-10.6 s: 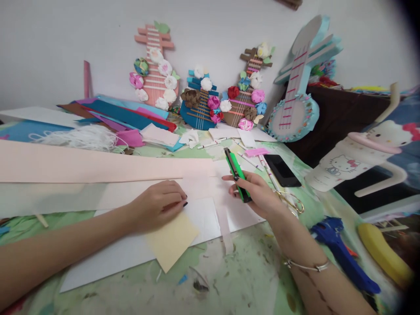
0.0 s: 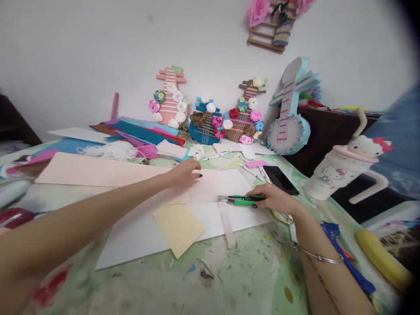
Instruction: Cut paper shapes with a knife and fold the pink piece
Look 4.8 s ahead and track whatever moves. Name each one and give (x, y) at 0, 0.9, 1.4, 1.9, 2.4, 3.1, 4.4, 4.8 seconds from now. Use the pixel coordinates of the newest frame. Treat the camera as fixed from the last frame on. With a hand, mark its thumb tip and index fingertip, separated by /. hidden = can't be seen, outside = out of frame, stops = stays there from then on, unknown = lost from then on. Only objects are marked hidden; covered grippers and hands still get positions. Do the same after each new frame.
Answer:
green utility knife: (243, 200) (236, 189) (233, 187) (232, 187) (232, 187) (232, 185) (235, 186) (235, 187)
left hand: (201, 176)/(198, 174) (197, 162)/(195, 160) (202, 172)/(200, 173) (202, 168)/(204, 165) (209, 180)/(218, 179) (199, 168)/(206, 166) (208, 180)/(220, 181) (209, 180)/(218, 181)
right hand: (255, 206)/(244, 200) (244, 190)/(237, 186) (245, 187)/(234, 181) (245, 185)/(233, 181) (246, 185)/(234, 182) (247, 183)/(235, 180) (250, 185)/(238, 181) (251, 187)/(238, 181)

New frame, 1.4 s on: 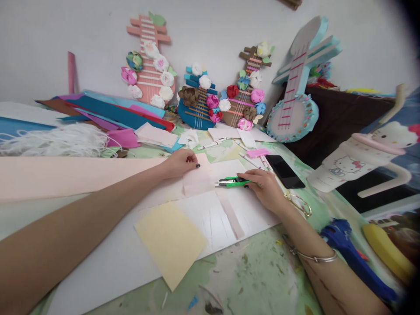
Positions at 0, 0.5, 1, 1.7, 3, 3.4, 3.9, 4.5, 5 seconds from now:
left hand: (197, 164)/(195, 165) (198, 159)/(200, 155) (207, 175)/(217, 173) (193, 160)/(202, 158) (206, 175)/(219, 175) stops

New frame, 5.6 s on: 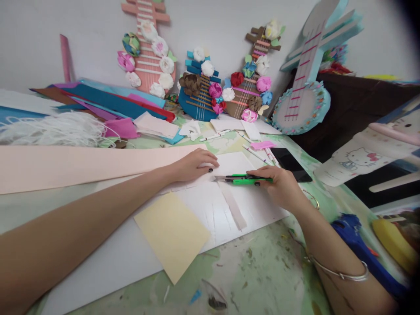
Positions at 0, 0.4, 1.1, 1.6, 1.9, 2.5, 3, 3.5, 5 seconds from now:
green utility knife: (242, 180) (239, 177) (239, 179) (236, 178) (235, 178) (234, 178) (232, 178) (235, 179) (229, 179)
right hand: (260, 182)/(245, 173) (255, 179)/(241, 172) (257, 179)/(241, 173) (251, 179)/(237, 172) (251, 179)/(236, 173) (249, 179)/(235, 172) (247, 179)/(232, 172) (251, 180)/(236, 173) (244, 179)/(229, 174)

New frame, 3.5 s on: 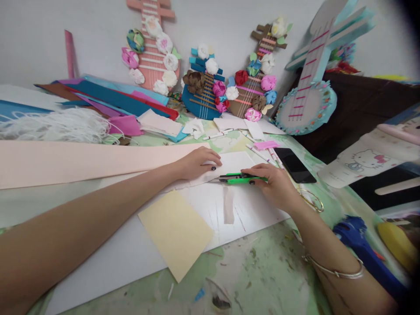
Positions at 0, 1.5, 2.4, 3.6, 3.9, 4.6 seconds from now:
green utility knife: (238, 179) (233, 178) (233, 181) (229, 181) (228, 181) (225, 182)
right hand: (255, 180)/(240, 172) (248, 179)/(232, 173) (249, 180)/(233, 174) (246, 181)/(230, 173) (244, 182)/(228, 174) (243, 183)/(225, 175)

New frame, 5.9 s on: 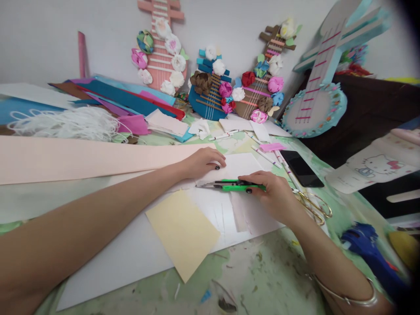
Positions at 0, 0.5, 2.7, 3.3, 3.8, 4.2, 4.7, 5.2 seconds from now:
green utility knife: (232, 186) (231, 188) (278, 177) (280, 184) (281, 190) stops
pale pink paper piece: (246, 211) (248, 212) (250, 182) (295, 172) (236, 215) (228, 210) (224, 212) (219, 215)
right hand: (254, 188)/(236, 180) (253, 189)/(236, 181) (263, 182)/(263, 161) (306, 175)/(297, 143) (251, 211)/(235, 185) (242, 210)/(228, 178) (235, 214)/(222, 178) (242, 209)/(227, 178)

